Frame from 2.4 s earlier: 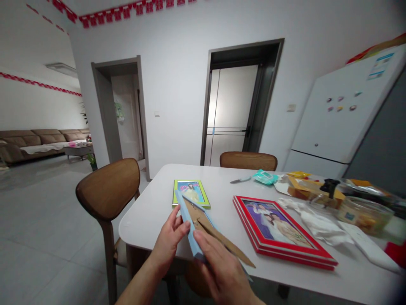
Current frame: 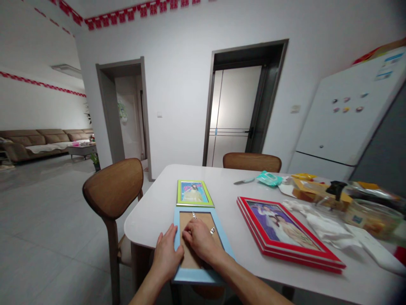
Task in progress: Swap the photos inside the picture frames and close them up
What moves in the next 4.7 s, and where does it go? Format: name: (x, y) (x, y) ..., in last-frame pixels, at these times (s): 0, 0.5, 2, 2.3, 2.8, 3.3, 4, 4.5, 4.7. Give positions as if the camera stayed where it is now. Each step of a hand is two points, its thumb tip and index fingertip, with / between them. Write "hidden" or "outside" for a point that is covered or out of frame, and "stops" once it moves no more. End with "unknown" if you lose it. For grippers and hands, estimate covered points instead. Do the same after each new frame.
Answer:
light blue picture frame: (198, 242) (199, 243) (200, 243) (207, 248) (207, 242) (214, 239) (218, 243) stops
larger brown backing board with stand: (199, 241) (199, 241) (204, 235) (191, 229) (157, 234) stops
pink portrait photo with cream back: hidden hidden hidden hidden (207, 241) (212, 234) (180, 235) (184, 238) (184, 237)
left hand: (179, 246)/(178, 226) (180, 245)/(178, 227) (189, 238)/(184, 228) (173, 222)/(174, 226) (143, 225)/(142, 225) (213, 253)/(206, 225) (164, 249)/(160, 235) (175, 266)/(178, 243) (176, 265)/(187, 241)
right hand: (187, 229)/(186, 233) (195, 216)/(193, 216) (211, 243)/(204, 231) (205, 229)/(201, 218) (228, 237)/(225, 223) (230, 225)/(231, 213) (237, 235)/(235, 224) (229, 234)/(226, 223) (215, 237)/(210, 227)

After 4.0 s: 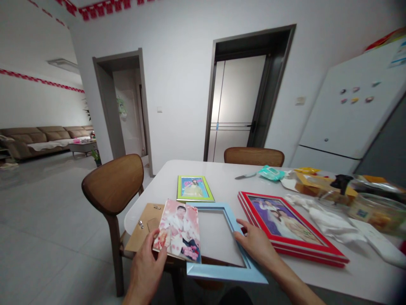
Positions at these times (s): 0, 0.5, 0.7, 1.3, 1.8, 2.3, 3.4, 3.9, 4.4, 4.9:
light blue picture frame: (218, 238) (218, 239) (216, 239) (216, 239) (216, 239) (216, 239) (216, 239) (212, 237) (208, 234) (203, 234)
larger brown backing board with stand: (148, 229) (148, 229) (148, 229) (148, 229) (148, 229) (148, 229) (155, 226) (212, 238) (211, 234) (202, 234)
pink portrait photo with cream back: (180, 230) (184, 233) (183, 232) (212, 225) (215, 234) (215, 236) (216, 238) hidden hidden hidden
left hand: (163, 244)/(160, 230) (175, 261)/(177, 238) (176, 260)/(186, 236) (197, 233)/(192, 220) (207, 275)/(200, 242) (211, 289)/(208, 251) (144, 248)/(148, 228) (213, 265)/(212, 240) (206, 284)/(206, 258) (197, 281)/(198, 264)
right hand: (237, 230)/(236, 219) (229, 229)/(226, 218) (215, 232)/(210, 222) (226, 215)/(220, 206) (225, 220)/(218, 210) (224, 219)/(222, 218) (165, 250)/(163, 230) (239, 257)/(228, 240) (230, 257)/(221, 246) (214, 268)/(205, 262)

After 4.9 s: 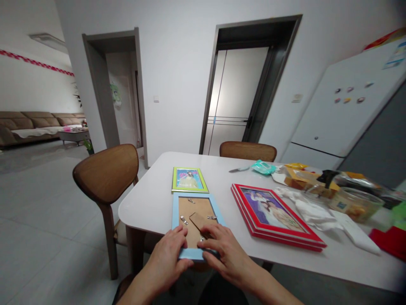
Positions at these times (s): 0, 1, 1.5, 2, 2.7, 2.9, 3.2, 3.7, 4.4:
left hand: (189, 265)/(190, 250) (187, 264)/(188, 245) (186, 263)/(187, 250) (186, 264)/(188, 248) (184, 265)/(188, 248) (186, 265)/(189, 242) (187, 266)/(190, 249) (187, 266)/(189, 247) (187, 266)/(189, 241)
right hand: (206, 253)/(197, 248) (200, 245)/(195, 250) (217, 219)/(211, 219) (212, 214)/(210, 218) (217, 220)/(213, 221) (216, 220)/(213, 221) (215, 220)/(210, 219) (184, 224)/(185, 228) (184, 222)/(180, 224)

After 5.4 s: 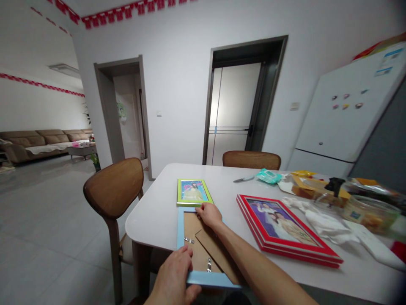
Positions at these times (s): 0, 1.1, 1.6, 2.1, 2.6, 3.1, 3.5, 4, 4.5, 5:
light blue picture frame: (204, 242) (278, 200) (277, 216) stops
pink portrait photo with cream back: hidden (278, 200) (277, 215) stops
lime green picture frame: (194, 192) (194, 192) (194, 192) (195, 192) (188, 225) (186, 216) (190, 218) (200, 227) stops
smaller brown backing board with stand: hidden hidden hidden hidden hidden hidden (192, 217) (200, 227) stops
blue portrait photo with cream back: (194, 191) (194, 191) (194, 191) (195, 191) (188, 224) (186, 214) hidden hidden hidden hidden
left hand: (194, 293)/(196, 261) (269, 221)/(260, 207) (266, 232)/(252, 220) (198, 212)/(194, 202) (195, 261)/(198, 240) (199, 234)/(199, 221) (183, 233)/(168, 218) (183, 255)/(177, 234) (189, 259)/(189, 243) (189, 260)/(188, 251)
right hand: (198, 209)/(201, 212) (301, 206)/(293, 209) (303, 218)/(298, 218) (216, 217)/(213, 207) (216, 237)/(214, 229) (216, 232)/(216, 212) (206, 254)/(194, 232) (212, 261)/(200, 246) (205, 244)/(198, 245) (203, 233)/(199, 233)

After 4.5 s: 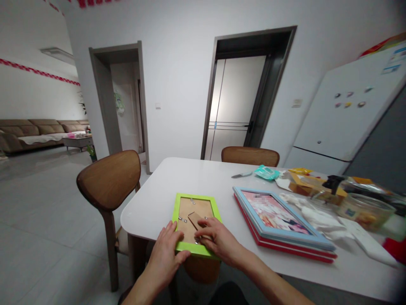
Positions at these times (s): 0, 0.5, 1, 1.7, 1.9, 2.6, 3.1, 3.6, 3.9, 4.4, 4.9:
lime green picture frame: (197, 223) (197, 224) (198, 223) (198, 223) (198, 226) (200, 225) (202, 221) (205, 226) (205, 220) (207, 221) (204, 219)
smaller brown backing board with stand: (197, 222) (197, 223) (198, 223) (198, 222) (198, 224) (200, 223) (202, 220) (191, 209) (160, 215) (156, 217) (153, 218)
left hand: (185, 252)/(185, 237) (185, 253)/(184, 244) (184, 256)/(184, 246) (186, 258)/(186, 247) (188, 261)/(187, 248) (192, 262)/(190, 248) (194, 253)/(191, 238) (176, 213)/(173, 205) (143, 214)/(142, 209) (140, 217)/(139, 209) (217, 234)/(215, 213)
right hand: (201, 238)/(195, 238) (200, 226)/(196, 226) (212, 215)/(208, 216) (184, 214)/(184, 216) (192, 207)/(192, 209) (196, 204)/(193, 203) (205, 226)/(203, 218) (197, 211)/(196, 204) (217, 214)/(218, 206) (227, 219)/(226, 207) (222, 209)/(224, 195)

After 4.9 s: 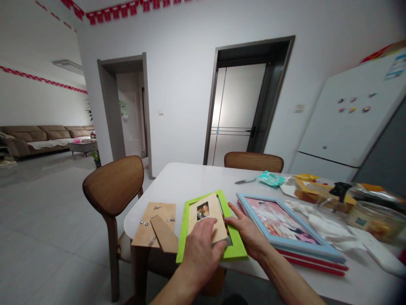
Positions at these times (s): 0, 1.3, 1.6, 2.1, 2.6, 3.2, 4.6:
blue portrait photo with cream back: (207, 220) (188, 227) (188, 227) (173, 209) (208, 207) (213, 227) (210, 228)
left hand: (221, 242)/(218, 221) (179, 253)/(185, 232) (182, 247)/(192, 234) (172, 217)/(179, 209) (192, 216)/(190, 212) (200, 250)/(199, 233) (212, 265)/(212, 248)
right hand: (225, 217)/(228, 202) (234, 230)/(232, 221) (232, 231)/(231, 221) (227, 224)/(224, 213) (221, 212)/(217, 207) (222, 218)/(215, 211) (215, 217)/(221, 216)

